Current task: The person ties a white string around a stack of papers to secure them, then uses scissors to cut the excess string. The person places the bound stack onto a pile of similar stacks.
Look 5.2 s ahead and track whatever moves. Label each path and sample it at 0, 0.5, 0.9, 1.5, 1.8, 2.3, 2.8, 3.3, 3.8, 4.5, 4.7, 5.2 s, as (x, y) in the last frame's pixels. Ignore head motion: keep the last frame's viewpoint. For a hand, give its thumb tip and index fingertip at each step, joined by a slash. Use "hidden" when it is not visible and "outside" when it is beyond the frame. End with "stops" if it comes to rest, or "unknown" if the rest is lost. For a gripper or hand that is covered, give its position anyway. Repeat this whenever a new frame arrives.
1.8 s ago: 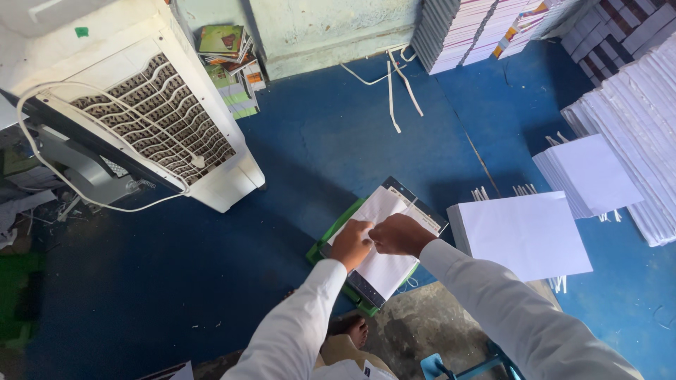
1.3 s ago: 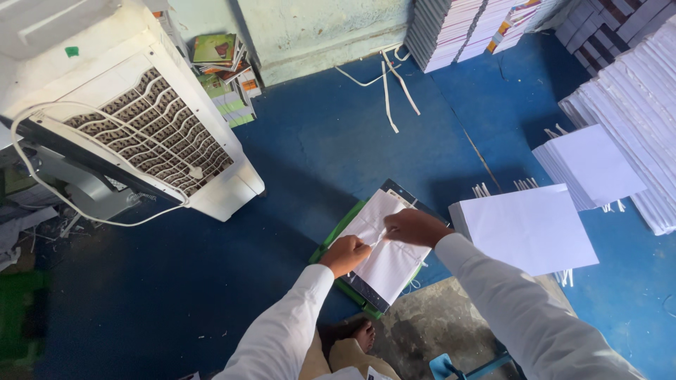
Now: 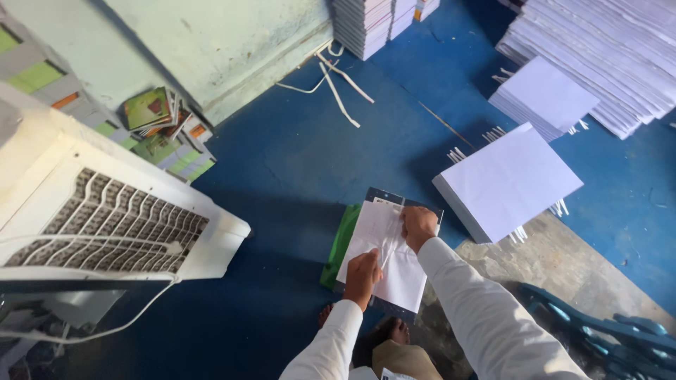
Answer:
white string: (387, 248) (382, 253) (375, 249) (377, 253) (376, 257) (377, 264) (365, 263) (378, 261) (381, 248) stops
left hand: (374, 250)/(372, 272) (361, 249)/(355, 270) (351, 211)/(343, 229) (377, 227)/(375, 228) (363, 248)/(359, 243) (381, 246)/(383, 254) (380, 249)/(382, 254) (384, 245)/(386, 250) (382, 247)/(384, 249) (375, 257)/(378, 237) (365, 245)/(380, 233) (379, 248)/(371, 217)
right hand: (404, 210)/(404, 212) (408, 218)/(409, 217) (416, 249)/(420, 252) (396, 279)/(406, 284) (391, 285)/(381, 280) (367, 279)/(360, 283) (352, 277)/(347, 281) (362, 291)/(356, 285) (381, 254)/(381, 248) (386, 253)/(384, 250) (391, 251)/(389, 250) (394, 237)/(394, 242)

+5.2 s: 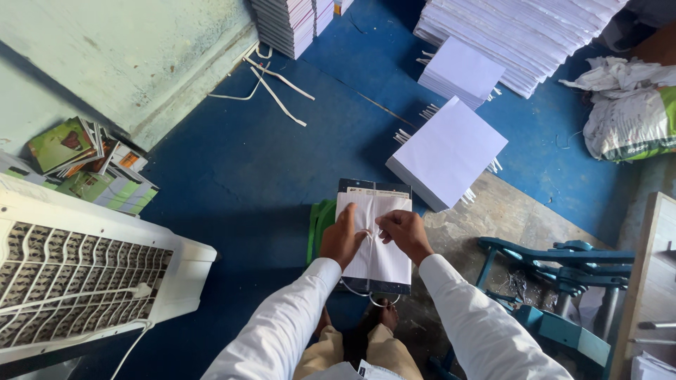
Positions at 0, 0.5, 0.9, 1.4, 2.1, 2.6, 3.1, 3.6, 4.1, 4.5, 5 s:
left hand: (367, 232)/(353, 205) (369, 231)/(372, 229) (371, 229)/(365, 237) (377, 235)/(370, 235) (370, 229)/(368, 227) (367, 230)/(364, 228) (368, 227)/(363, 224) (368, 230)/(360, 231) (339, 235)/(341, 236) (340, 236)/(337, 237) (356, 235)/(358, 240)
right hand: (379, 219)/(379, 224) (365, 223)/(366, 224) (374, 228)/(373, 231) (385, 240)/(381, 240) (376, 222)/(367, 219) (382, 233)/(386, 244) (386, 215)/(394, 230) (389, 212)/(397, 227) (410, 223)/(418, 238) (411, 221)/(416, 238) (395, 224)/(390, 240)

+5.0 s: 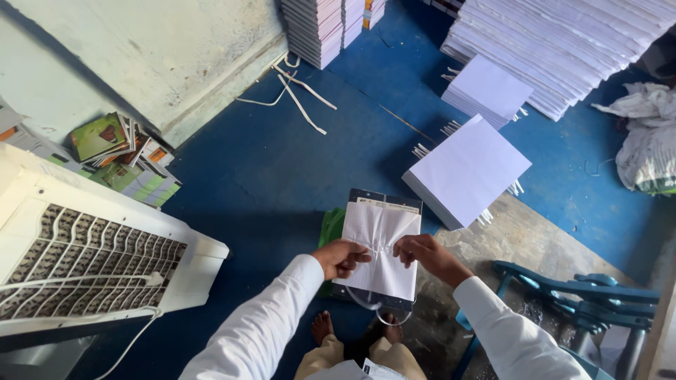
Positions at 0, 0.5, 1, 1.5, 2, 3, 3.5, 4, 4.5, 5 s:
left hand: (365, 246)/(365, 251) (380, 248)/(382, 250) (378, 241)/(376, 241) (377, 242)/(373, 241) (368, 237)/(370, 243) (368, 245)/(361, 250) (358, 257)/(351, 259) (364, 261)/(359, 272) (382, 278)/(377, 286) (380, 282)/(376, 283)
right hand: (403, 239)/(398, 254) (382, 236)/(376, 237) (382, 221)/(377, 233) (386, 233)/(382, 242) (385, 229)/(379, 222) (400, 235)/(408, 240) (407, 233)/(417, 239) (401, 227)/(412, 227) (378, 239)/(389, 231) (380, 255)/(381, 264)

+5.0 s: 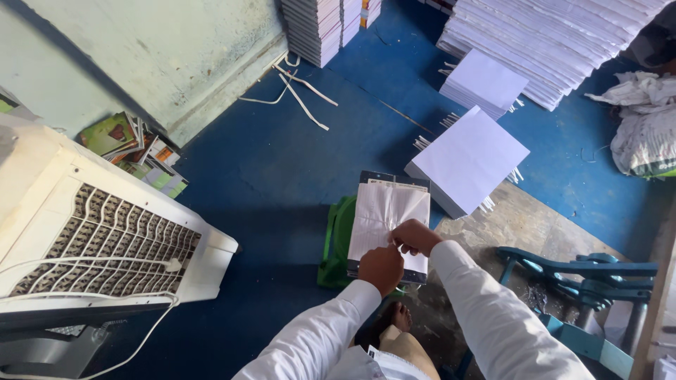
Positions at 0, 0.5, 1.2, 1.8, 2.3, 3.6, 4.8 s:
stack of papers with dark cover and white top sheet: (390, 226) (390, 226) (390, 226) (390, 226) (390, 226) (372, 219) (374, 222)
white string: (390, 234) (391, 233) (392, 237) (391, 241) (388, 240) (380, 223) (380, 223)
left hand: (397, 258)/(393, 259) (401, 258)/(396, 262) (389, 246)/(381, 252) (386, 226)/(389, 235) (383, 228)/(381, 240) (358, 231)/(358, 240) (357, 241)/(354, 250)
right hand: (394, 235)/(396, 244) (395, 230)/(400, 234) (395, 229)/(400, 239) (388, 229)/(388, 236) (389, 225)/(394, 232) (673, 284)/(672, 294) outside

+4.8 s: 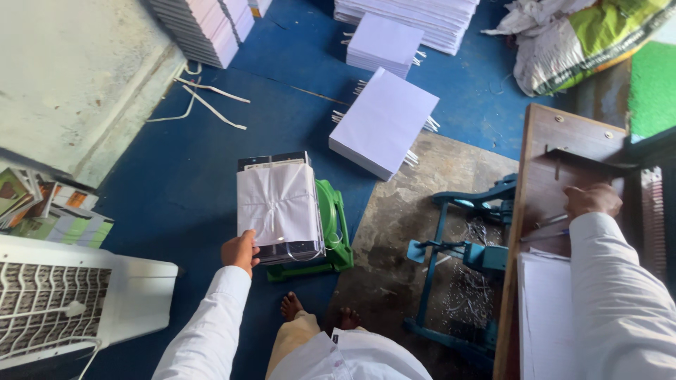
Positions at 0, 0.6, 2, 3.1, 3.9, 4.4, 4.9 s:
white string: (272, 206) (272, 206) (270, 217) (277, 220) (272, 220) stops
thin metal cutting blade: (551, 221) (548, 223) (285, 227) (331, 177) (285, 228) (284, 223) (275, 215)
left hand: (253, 230)/(255, 239) (254, 233)/(254, 243) (256, 226)/(266, 228) (274, 239)/(282, 244) (284, 239)/(288, 244) (277, 226)/(282, 231) (275, 228)/(281, 230)
right hand: (563, 187)/(568, 201) (561, 205)/(566, 214) (294, 231)/(294, 237) (341, 187)/(336, 193) (298, 228)/(295, 229) (299, 228)/(295, 226) (294, 222)/(291, 220)

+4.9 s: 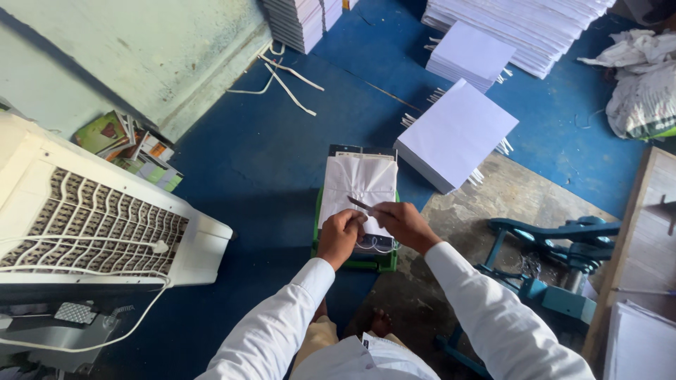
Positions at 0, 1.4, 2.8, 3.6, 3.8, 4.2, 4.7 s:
white string: (358, 206) (417, 179) (417, 179) (406, 185) (411, 191) (415, 187) (409, 178)
thin metal cutting blade: (363, 206) (580, 202) outside stops
left hand: (362, 218)/(366, 222) (415, 188)/(419, 192) (421, 177)/(420, 182) (354, 184)/(368, 189) (355, 188)/(370, 192) (357, 187)/(365, 192) (352, 195)/(365, 193)
right hand: (378, 216)/(373, 214) (572, 213)/(584, 201) (490, 208)/(498, 191) (429, 184)/(419, 174) (429, 176)/(416, 172) (430, 162)/(416, 164) (430, 164)/(419, 160)

